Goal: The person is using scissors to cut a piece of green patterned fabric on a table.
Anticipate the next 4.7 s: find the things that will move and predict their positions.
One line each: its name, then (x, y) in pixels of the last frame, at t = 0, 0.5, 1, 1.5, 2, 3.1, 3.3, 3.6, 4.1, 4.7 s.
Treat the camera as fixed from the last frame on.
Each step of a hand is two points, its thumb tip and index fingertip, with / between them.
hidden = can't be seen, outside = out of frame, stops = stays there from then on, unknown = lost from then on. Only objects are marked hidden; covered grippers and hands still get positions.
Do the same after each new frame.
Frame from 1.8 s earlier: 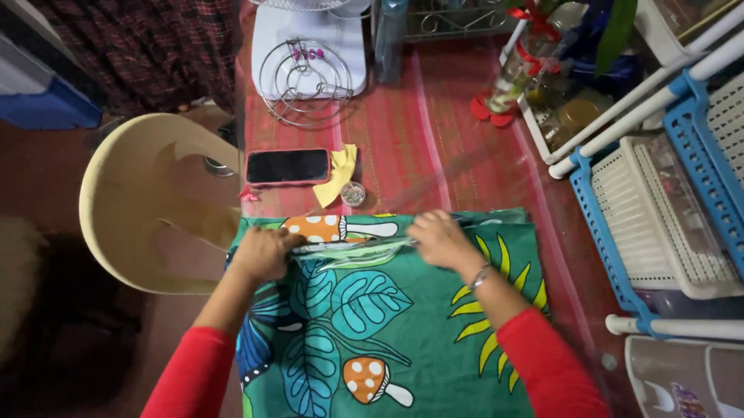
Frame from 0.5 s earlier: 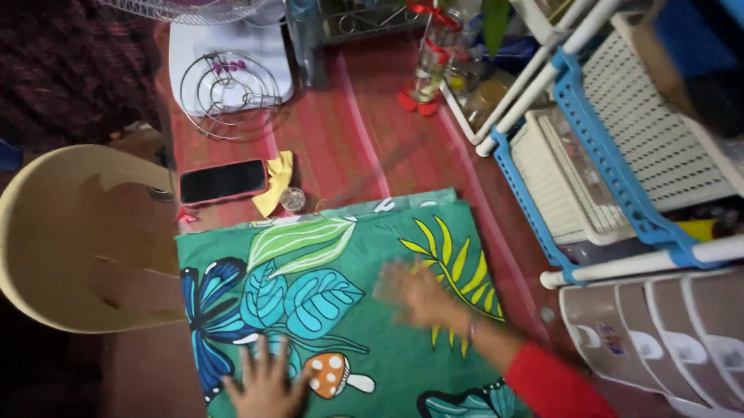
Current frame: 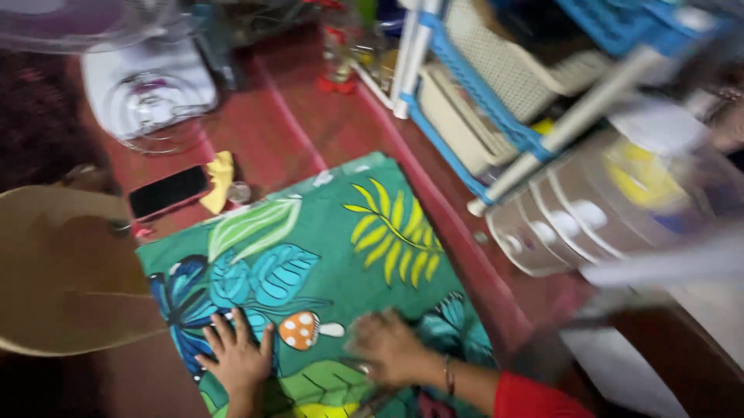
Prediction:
scissors with pink and black handles: (384, 404) (384, 404) (440, 405) outside outside outside outside outside outside (517, 391)
left hand: (273, 324)/(233, 306) (268, 327)/(247, 311) (340, 389)/(324, 368) (471, 400)/(458, 367) (499, 403)/(486, 370) (503, 412)/(480, 371) (481, 394)/(470, 365) (481, 393)/(472, 361) (483, 394)/(468, 365) (477, 409)/(466, 374)
right hand: (366, 368)/(349, 339) (433, 397)/(433, 367) outside/(443, 410) outside outside outside outside outside (529, 409)/outside (506, 353)/(494, 382)

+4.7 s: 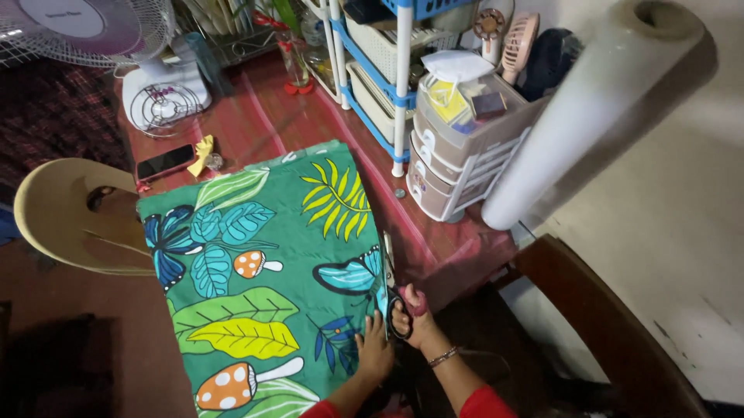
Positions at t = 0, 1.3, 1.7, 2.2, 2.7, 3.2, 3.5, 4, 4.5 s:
scissors with pink and black handles: (393, 290) hidden hidden hidden (412, 284) (406, 273) (412, 269) (408, 262) (399, 250)
left hand: (392, 337)/(388, 311) (207, 198)/(197, 189) (236, 178)/(231, 175) (228, 170)/(225, 173) (230, 251)/(208, 237) (360, 238)/(348, 217) (375, 227)/(366, 208) (388, 245)/(379, 227) (395, 259)/(380, 234)

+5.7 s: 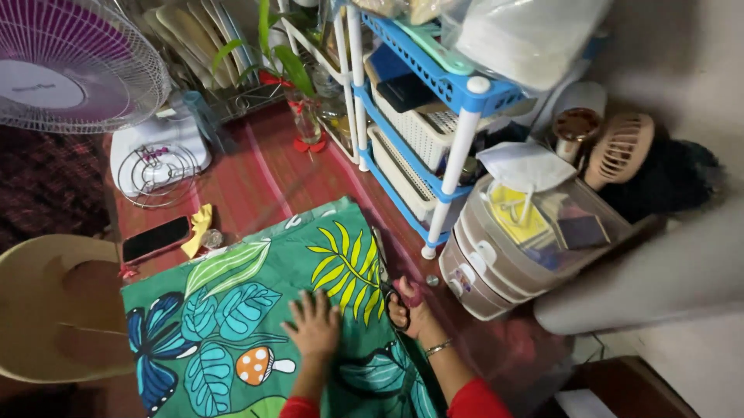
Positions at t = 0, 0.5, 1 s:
scissors with pink and black handles: (387, 282) (373, 248) (362, 208)
left hand: (336, 305)/(318, 286) (287, 294)/(267, 282) (259, 292)/(238, 284)
right hand: (402, 274)/(394, 298) (386, 243)/(376, 266) (376, 204)/(370, 220)

